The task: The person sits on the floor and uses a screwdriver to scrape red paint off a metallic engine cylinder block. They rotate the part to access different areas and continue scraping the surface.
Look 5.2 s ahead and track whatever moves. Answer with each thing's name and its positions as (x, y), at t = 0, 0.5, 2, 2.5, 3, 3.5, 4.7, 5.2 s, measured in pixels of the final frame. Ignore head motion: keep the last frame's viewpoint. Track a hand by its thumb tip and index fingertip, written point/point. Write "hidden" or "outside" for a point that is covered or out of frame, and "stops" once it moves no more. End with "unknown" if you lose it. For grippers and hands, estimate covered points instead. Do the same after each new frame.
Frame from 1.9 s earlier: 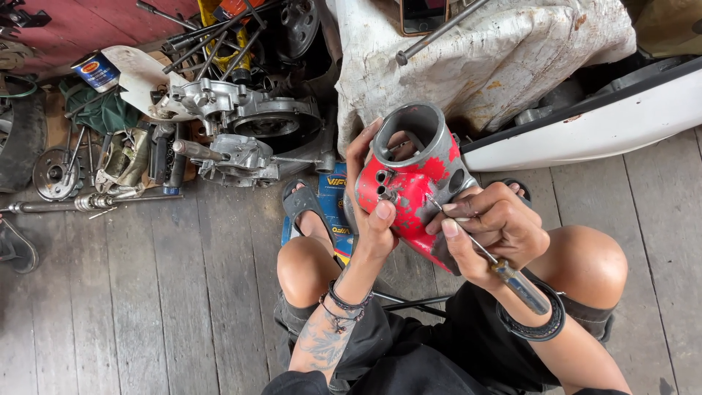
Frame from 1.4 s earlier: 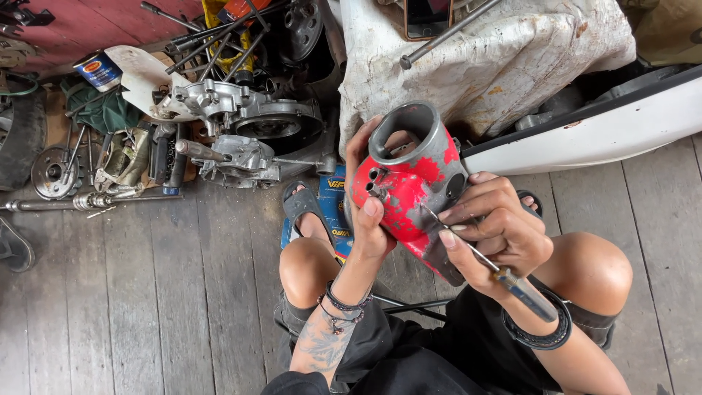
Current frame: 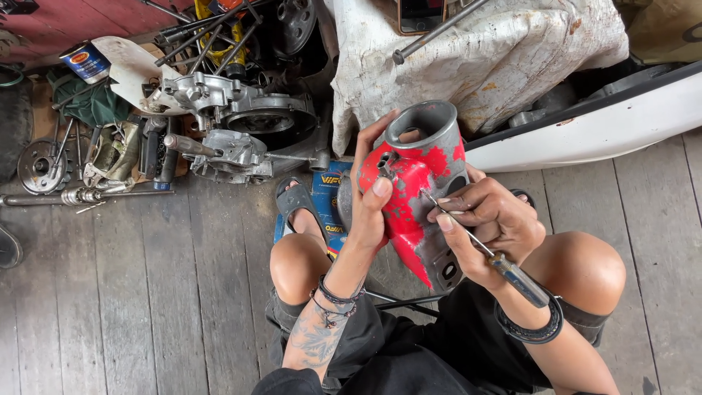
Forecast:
screwdriver with translucent handle: (490, 255) (495, 253) (499, 240) (502, 236) (518, 236) (498, 263) (502, 245) (505, 245)
left hand: (384, 179)/(389, 112) (382, 175)/(387, 113) (392, 167)/(403, 115) (392, 169)/(396, 114) (384, 175)/(393, 103) (374, 176)/(387, 102) (384, 201)/(381, 107) (380, 193)/(380, 108)
right hand: (435, 214)/(452, 223) (440, 209)/(455, 222) (441, 200)/(457, 213) (441, 199)/(457, 211) (469, 200)/(475, 206) (462, 236)/(448, 222) (465, 219)/(484, 229) (466, 221)/(487, 231)

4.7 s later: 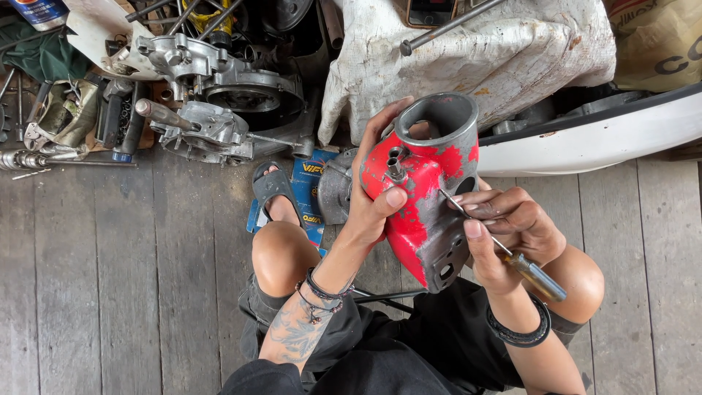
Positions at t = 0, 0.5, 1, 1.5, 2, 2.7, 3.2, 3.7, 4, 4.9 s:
left hand: (403, 195)/(402, 97) (399, 187)/(401, 97) (392, 194)/(394, 100) (396, 188)/(397, 104) (402, 174)/(412, 96) (413, 171)/(415, 100) (405, 177)/(410, 100) (406, 166)/(412, 106) (417, 168)/(414, 106) (405, 178)/(412, 97)
right hand: (472, 220)/(488, 232) (471, 223)/(489, 235) (478, 228)/(500, 239) (465, 224)/(487, 244) (473, 214)/(493, 228) (456, 220)/(478, 238) (467, 221)/(488, 243) (462, 212)/(484, 236) (465, 209)/(487, 234) (480, 211)/(493, 233)

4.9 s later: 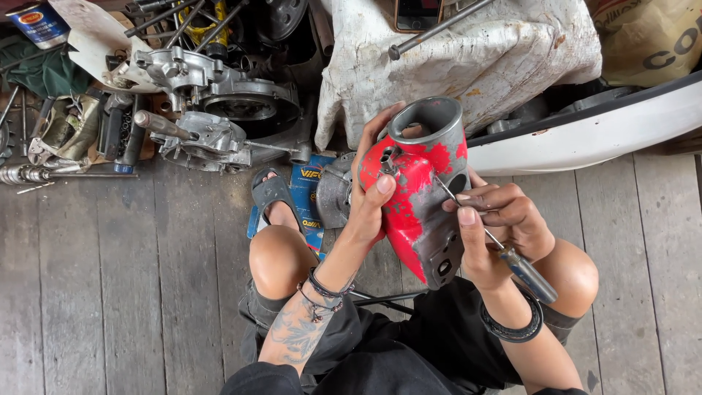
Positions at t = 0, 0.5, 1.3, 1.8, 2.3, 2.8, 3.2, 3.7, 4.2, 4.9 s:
screwdriver with translucent handle: (498, 244) (497, 223) (490, 219) (486, 219) (493, 216) (522, 216) (489, 244) (506, 228) (500, 227) (497, 230)
left hand: (389, 176)/(396, 98) (409, 171)/(395, 105) (414, 166)/(399, 111) (410, 161)/(403, 111) (413, 164)/(399, 108) (409, 172)/(402, 101) (384, 156)/(398, 98) stops
right hand: (467, 206)/(481, 227) (460, 187)/(475, 210) (455, 181)/(467, 200) (450, 179)/(465, 200) (452, 178)/(466, 197) (498, 180)/(500, 194) (442, 203)/(464, 216) (460, 197)/(480, 199) (458, 199)/(483, 217) (456, 200)/(480, 218)

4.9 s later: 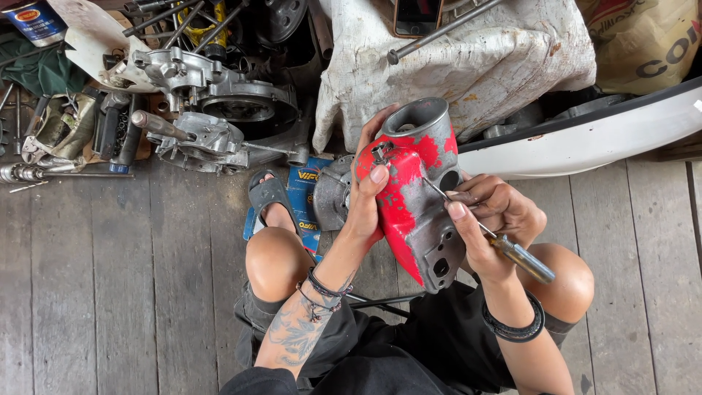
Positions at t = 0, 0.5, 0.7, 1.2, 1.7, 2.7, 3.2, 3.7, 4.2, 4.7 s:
screwdriver with translucent handle: (493, 234) (494, 230) (492, 235) (491, 235) (486, 236) (463, 249) (462, 261) (461, 264) (458, 257) (460, 249)
left hand: (382, 164)/(392, 101) (382, 165)/(390, 102) (382, 167)/(391, 102) (382, 167)/(390, 103) (384, 164)/(391, 103) (390, 168)/(396, 108) (390, 169)/(401, 110) (397, 164)/(409, 113) (401, 166)/(405, 115) (401, 165)/(412, 117)
right hand: (453, 204)/(476, 222) (458, 198)/(479, 218) (449, 206)/(474, 225) (451, 203)/(476, 224) (449, 200)/(470, 221) (438, 204)/(452, 226) (434, 210)/(450, 235) (437, 212)/(446, 236) (436, 202)/(447, 234) (443, 202)/(452, 231)

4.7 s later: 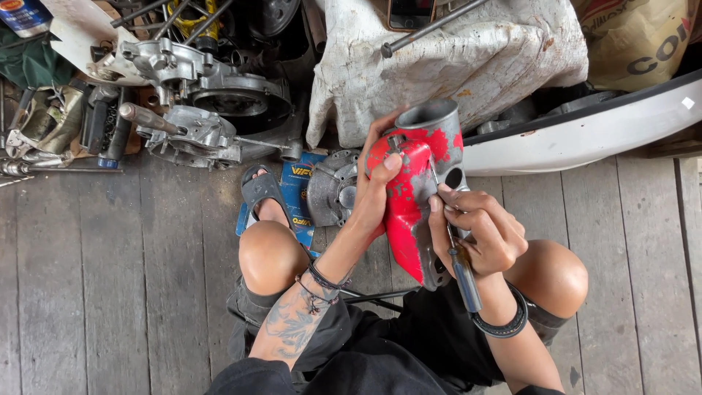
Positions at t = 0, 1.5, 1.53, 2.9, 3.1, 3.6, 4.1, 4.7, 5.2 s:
metal engine part with chipped red paint: (418, 188) (409, 187) (409, 187) (410, 187) (417, 185) (425, 188) (417, 188) (433, 196) (416, 192)
screwdriver with translucent handle: (454, 241) (493, 246) (490, 246) (462, 258) (481, 251) (519, 240) (494, 231) (487, 257) (476, 257)
left hand: (396, 158)/(407, 109) (375, 166)/(390, 94) (376, 166)/(392, 98) (372, 160)/(388, 95) (387, 156)/(405, 100) (406, 136)/(427, 131) (391, 137)/(413, 137) (403, 142)/(425, 103) (388, 156)/(415, 101)
right hand: (437, 195)/(446, 224) (453, 232)/(457, 213) (454, 229)/(461, 216) (420, 234)/(434, 223) (449, 236)/(448, 214) (505, 216)/(481, 180) (470, 199)/(470, 191) (454, 230)/(460, 212) (446, 233)/(460, 234)

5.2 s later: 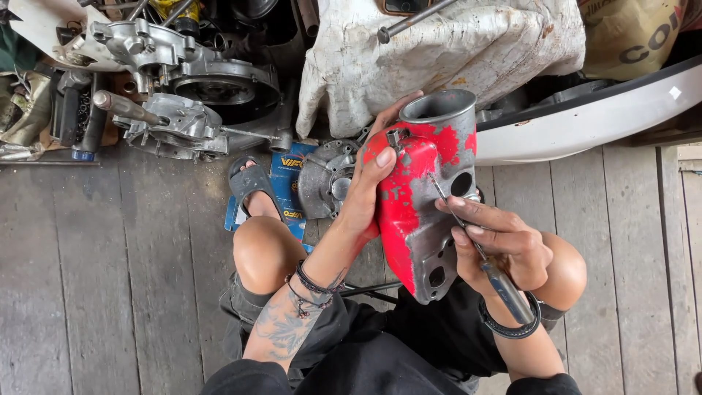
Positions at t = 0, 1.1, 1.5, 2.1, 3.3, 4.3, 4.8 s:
screwdriver with translucent handle: (483, 256) (488, 252) (489, 239) (487, 225) (491, 256) (481, 229) (489, 220)
left hand: (395, 153)/(419, 93) (397, 148)/(414, 94) (405, 152)/(415, 99) (412, 149)/(418, 104) (392, 167)/(410, 94) (391, 145)/(397, 93) (397, 148)/(404, 99)
right hand: (452, 231)/(466, 232) (464, 224)/(478, 238) (453, 208)/(468, 230) (458, 190)/(470, 217) (458, 225)/(471, 233) (447, 197)/(464, 219) (461, 191)/(478, 217)

